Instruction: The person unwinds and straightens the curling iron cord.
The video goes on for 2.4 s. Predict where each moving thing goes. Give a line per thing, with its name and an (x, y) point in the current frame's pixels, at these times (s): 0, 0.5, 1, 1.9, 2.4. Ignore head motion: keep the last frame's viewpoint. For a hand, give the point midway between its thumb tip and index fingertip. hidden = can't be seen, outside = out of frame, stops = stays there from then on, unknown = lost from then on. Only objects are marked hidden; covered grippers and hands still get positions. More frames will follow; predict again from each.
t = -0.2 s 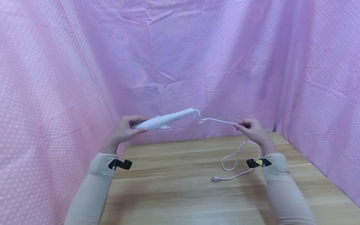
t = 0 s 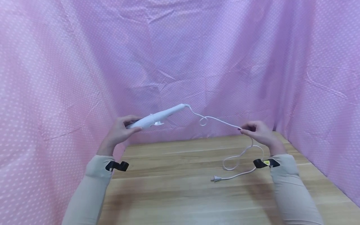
white curling iron with cord: (157, 117) (144, 114) (140, 121) (152, 155) (153, 161)
left hand: (140, 124) (128, 124) (125, 133) (142, 165) (142, 171)
right hand: (240, 132) (253, 137) (259, 135) (243, 150) (240, 151)

